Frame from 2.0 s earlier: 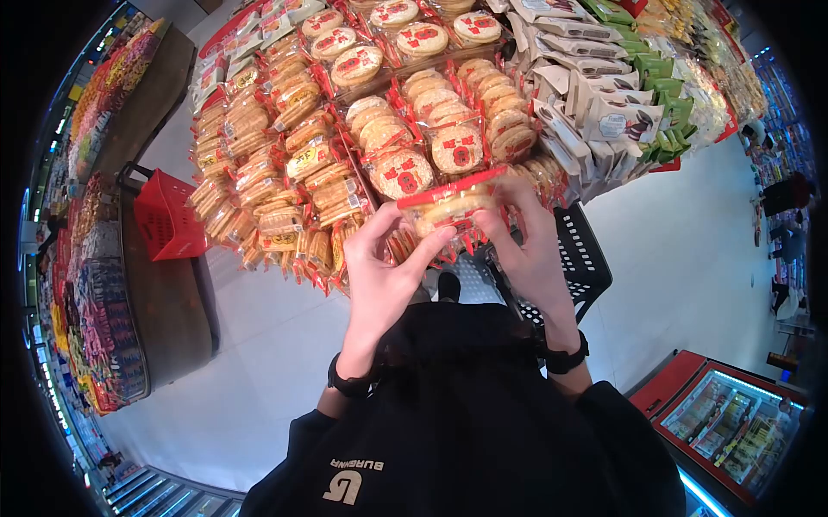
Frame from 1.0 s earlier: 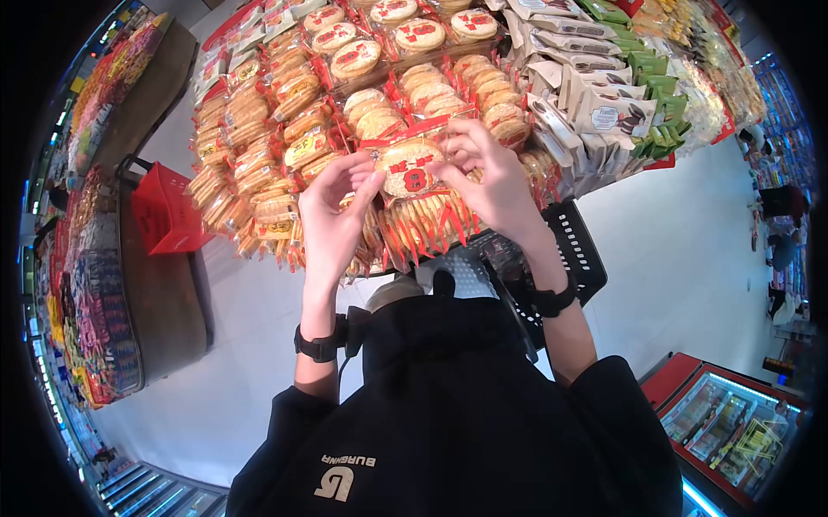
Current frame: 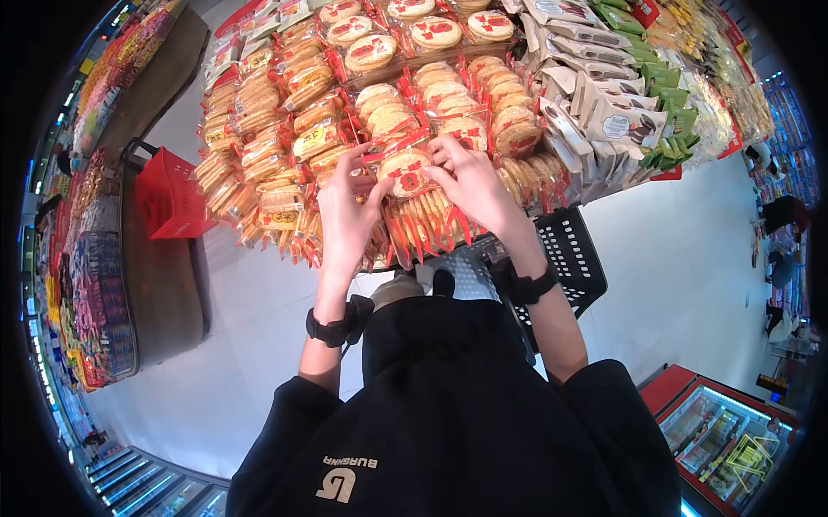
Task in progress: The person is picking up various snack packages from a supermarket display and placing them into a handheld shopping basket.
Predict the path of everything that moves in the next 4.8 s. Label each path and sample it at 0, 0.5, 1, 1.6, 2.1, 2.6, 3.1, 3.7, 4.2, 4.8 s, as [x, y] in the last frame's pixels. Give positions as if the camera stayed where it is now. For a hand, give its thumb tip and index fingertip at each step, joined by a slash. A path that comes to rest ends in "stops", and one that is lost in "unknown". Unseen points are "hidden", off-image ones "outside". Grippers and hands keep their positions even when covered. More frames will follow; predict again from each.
round rice cracker pack with red trim: [517, 138] [517, 138] [516, 129] [482, 146] [510, 132] [480, 152] [387, 179] [387, 177] [366, 184] [417, 175]
round rice cracker pack with red trim: hidden hidden hidden hidden hidden hidden [504, 125] [512, 93] [458, 146] [467, 143]
left hand: [390, 181]/[368, 149] [393, 181]/[381, 143] [402, 179]/[385, 132] [460, 175]/[450, 147] [440, 191]/[426, 150] [435, 196]/[422, 151] [410, 191]/[391, 173] [412, 190]/[396, 173] [387, 188]/[368, 177] [426, 161]/[393, 123]
right hand: [426, 170]/[434, 154] [435, 177]/[440, 161] [537, 144]/[531, 127] [504, 151]/[514, 125] [523, 144]/[518, 120] [505, 154]/[486, 132] [513, 132]/[506, 106] [533, 79]/[546, 66] [474, 143]/[482, 122] [526, 142]/[529, 126]

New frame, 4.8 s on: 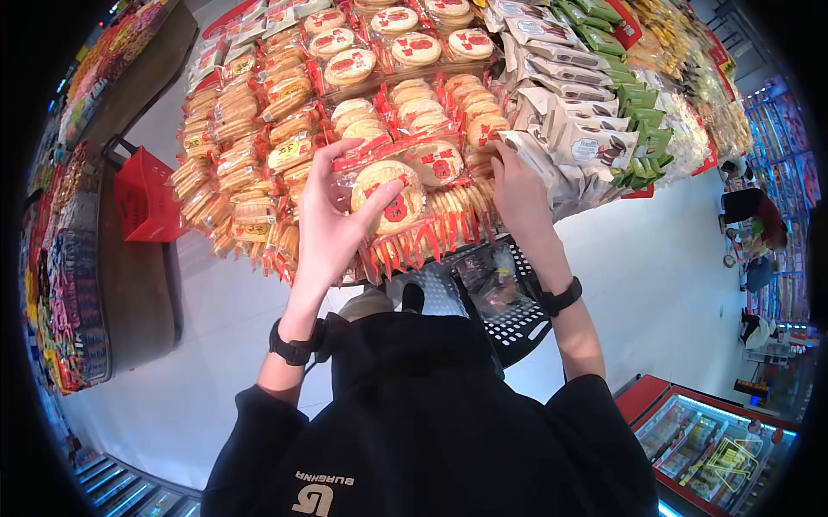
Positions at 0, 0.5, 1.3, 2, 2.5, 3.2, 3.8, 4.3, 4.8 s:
round rice cracker pack with red trim: [387, 195] [485, 148] stops
left hand: [397, 181]/[366, 141] [487, 146]/[472, 124] [489, 146]/[477, 120] [488, 166]/[481, 130] [463, 157]/[473, 139] [484, 149]/[494, 127] [419, 109]/[413, 91] [341, 228]/[334, 211] [449, 329]/[465, 317]
right hand: [497, 162]/[501, 146] [526, 140]/[525, 130] [526, 164]/[516, 134] [524, 167]/[515, 146] [524, 165]/[515, 144] [520, 155]/[510, 140] [508, 210]/[505, 192] [433, 193]/[434, 153] [481, 312]/[491, 298]

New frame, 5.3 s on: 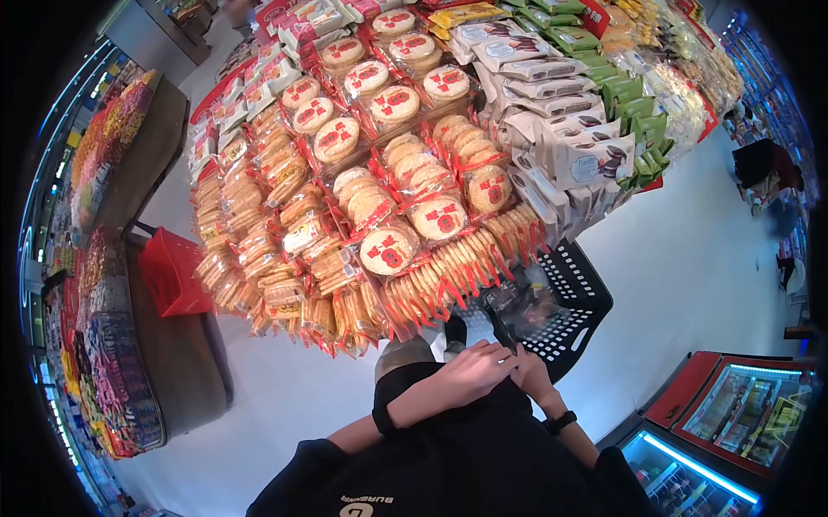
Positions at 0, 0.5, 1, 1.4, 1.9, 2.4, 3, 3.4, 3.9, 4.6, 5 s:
black wheeled shopping basket: [546, 305] [510, 317] [476, 334] [450, 353] [430, 364] [392, 387] [350, 378] [350, 377] [331, 371] [338, 378] [375, 387]
left hand: [508, 373]/[514, 363] [371, 360]/[371, 342] [303, 373]/[300, 374] [311, 351]/[312, 352] [311, 404]/[310, 405] [288, 409]/[290, 408] [264, 368]/[267, 370] [282, 321]/[285, 323] [267, 337]/[268, 340] [297, 350]/[307, 352] [305, 364]/[306, 356]
right hand: [507, 361]/[516, 350] [501, 348]/[510, 341] [490, 354]/[503, 347] [461, 366]/[476, 359] [420, 382]/[432, 380] [376, 402]/[392, 394] [346, 395]/[359, 395] [333, 397]/[343, 402] [311, 388]/[324, 392] [292, 380]/[306, 382] [406, 398]/[409, 397]

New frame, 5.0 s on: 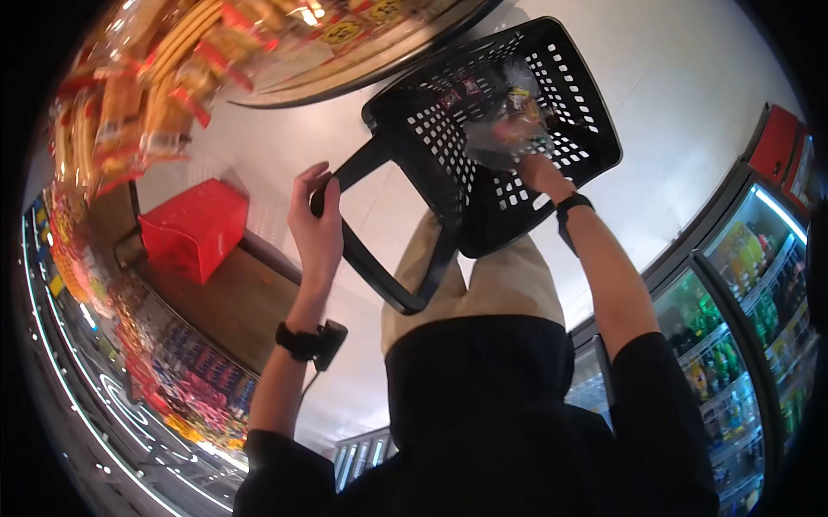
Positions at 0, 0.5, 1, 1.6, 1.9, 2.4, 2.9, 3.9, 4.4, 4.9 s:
round rice cracker pack with red trim: hidden hidden hidden [502, 165] [502, 177] [455, 211] [265, 375] [264, 454] [244, 445] [260, 451]
black wheeled shopping basket: [494, 129] [496, 161] [469, 159] [543, 136] [552, 140] [544, 182] [546, 473] [519, 228] [548, 214] [587, 196]
left hand: [328, 182]/[323, 168] [315, 190]/[321, 177] [303, 197]/[298, 202] [351, 178]/[360, 181] [346, 178]/[357, 181] [349, 181]/[353, 183] [271, 364]/[319, 308] [247, 471]/[234, 427] [230, 479]/[244, 402] [277, 491]/[260, 405]
right hand: [520, 170]/[521, 169] [508, 145]/[505, 140] [494, 143]/[494, 139] [492, 165]/[491, 167] [499, 179]/[492, 175] [447, 235]/[446, 191] [388, 429]/[304, 467] [383, 300]/[346, 257] [444, 309]/[401, 282] [535, 297]/[492, 274]

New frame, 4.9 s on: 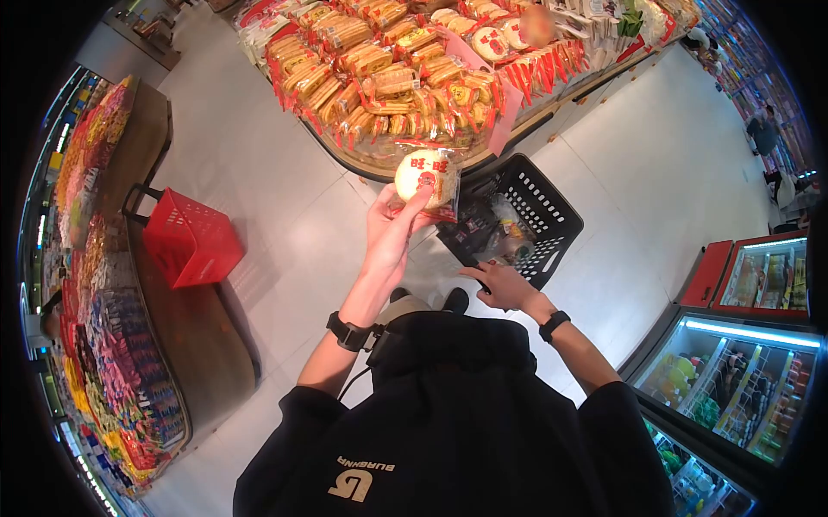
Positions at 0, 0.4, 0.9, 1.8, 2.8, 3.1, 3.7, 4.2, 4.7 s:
round rice cracker pack with red trim: [426, 180] [424, 187] [445, 162] [503, 62] [552, 6] [542, 19] [540, 26] stops
black wheeled shopping basket: [510, 225] [533, 210] [550, 189] [566, 147] [562, 50] stops
left hand: [424, 188]/[425, 179] [432, 201]/[427, 180] [454, 167]/[460, 165] [499, 53]/[494, 51] [484, 42]/[480, 34] [482, 38]/[480, 36] [473, 36]/[469, 33] [472, 40]/[469, 38] [476, 42]/[473, 40]
right hand: [483, 291]/[462, 270] [507, 251]/[508, 222] [530, 220]/[541, 206] [567, 196]/[577, 197] [560, 7]/outside [547, 7]/[539, 1] [547, 13]/[537, 8] [547, 32]/[543, 26] [574, 89]/[577, 88]

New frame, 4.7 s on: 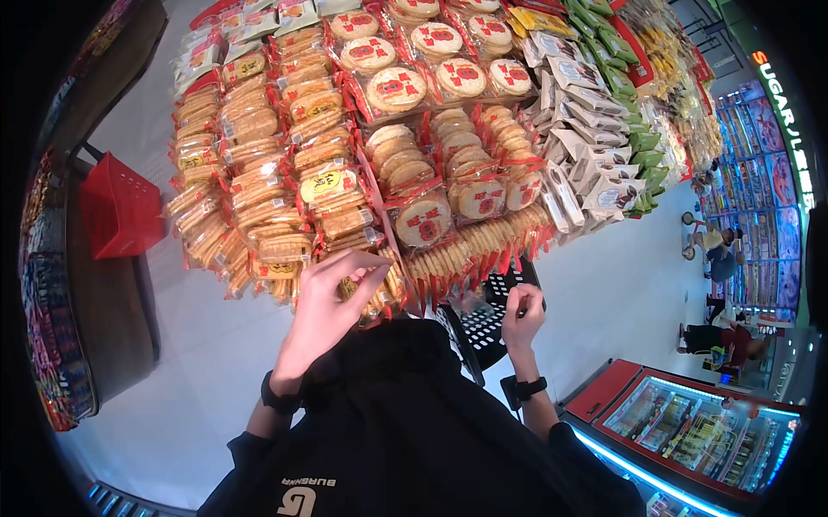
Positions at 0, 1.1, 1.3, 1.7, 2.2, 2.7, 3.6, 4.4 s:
black wheeled shopping basket: [492, 314] [441, 335] [436, 341] [413, 357] [345, 355] [273, 339] [219, 262] [185, 172]
left hand: [380, 274]/[381, 263] [268, 370]/[271, 373] [280, 373]/[277, 372] [269, 380]/[266, 377] [226, 385]/[226, 385] [171, 324]/[175, 326] [161, 208]/[164, 211] [153, 146]/[155, 150]
right hand: [508, 292]/[513, 291] [440, 334]/[447, 330] [438, 334]/[447, 324] [428, 339]/[443, 327] [383, 351]/[394, 349] [341, 353]/[351, 353] [262, 299]/[267, 305] [188, 229]/[191, 236]

